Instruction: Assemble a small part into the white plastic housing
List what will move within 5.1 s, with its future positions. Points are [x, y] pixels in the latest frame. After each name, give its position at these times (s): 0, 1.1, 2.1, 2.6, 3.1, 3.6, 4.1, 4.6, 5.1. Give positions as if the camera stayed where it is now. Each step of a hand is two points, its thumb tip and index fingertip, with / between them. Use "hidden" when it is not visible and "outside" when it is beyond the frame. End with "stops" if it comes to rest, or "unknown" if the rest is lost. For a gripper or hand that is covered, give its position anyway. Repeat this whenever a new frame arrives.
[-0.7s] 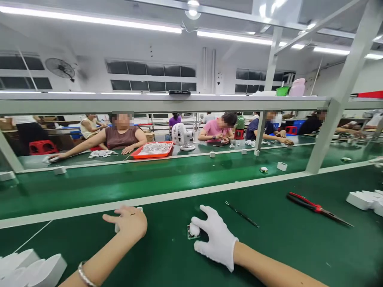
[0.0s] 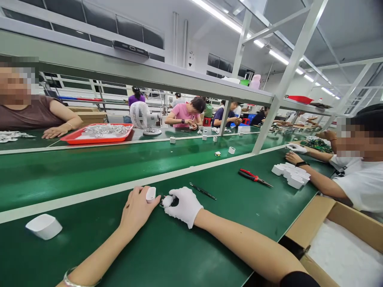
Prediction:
white plastic housing: [151, 194] [113, 204] [146, 213] [183, 213] hidden hidden [145, 177] [121, 166] outside
small circuit board part with white cap: [167, 202] [168, 198] [163, 199] [164, 202] [164, 203] [165, 209] [144, 175] hidden hidden
white plastic housing: [44, 226] [44, 226] [44, 226] [44, 226] [44, 226] [44, 226] [44, 226] [44, 226] [99, 209]
small circuit board part with white cap: [218, 154] [218, 154] [218, 154] [218, 154] [218, 154] [218, 154] [218, 154] [195, 175] [164, 203]
left hand: [158, 195]/[152, 194] [169, 205]/[163, 190] [164, 200]/[163, 185] [164, 202]/[165, 186] [167, 204]/[164, 192] [173, 212]/[170, 197] [151, 181]/[146, 179] [124, 177]/[110, 167] [113, 199]/[106, 196]
right hand: [167, 209]/[171, 205] [171, 206]/[174, 193] [170, 203]/[163, 205] [165, 210]/[165, 212] [169, 205]/[173, 202] [162, 210]/[160, 202] [168, 187]/[169, 178] [157, 165]/[157, 164] [165, 214]/[163, 193]

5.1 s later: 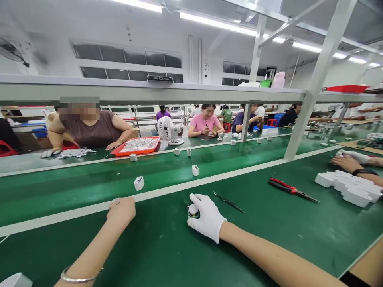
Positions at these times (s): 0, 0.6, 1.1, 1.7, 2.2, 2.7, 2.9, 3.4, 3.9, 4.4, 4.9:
white plastic housing: [139, 212] [174, 201] [177, 208] [182, 206] [184, 208] [186, 208] [185, 208] [192, 214] stops
small circuit board part with white cap: [193, 210] [188, 211] [179, 210] [171, 210] [170, 210] [177, 209] [174, 210] [193, 212] [192, 215] [190, 218] [188, 220]
thin black pry tool: [229, 203] [229, 203] [229, 203] [229, 203] [229, 203] [229, 203] [229, 203] [229, 203] [222, 199] [206, 203] [203, 204]
left hand: [149, 204]/[144, 201] [180, 206]/[175, 193] [191, 216]/[180, 203] [186, 210]/[186, 195] [184, 211]/[188, 195] [186, 212]/[189, 196] [186, 211]/[188, 196] [193, 220]/[193, 201] [198, 220]/[196, 215] [197, 222]/[194, 220] [197, 222]/[194, 219]
right hand: [192, 223]/[190, 201] [199, 217]/[194, 201] [196, 208]/[198, 199] [197, 217]/[198, 206] [196, 218]/[194, 207] [193, 215]/[186, 211] [194, 221]/[190, 203] [191, 214]/[190, 194] [223, 198]/[225, 200] [213, 202]/[210, 203] [212, 202]/[207, 205]

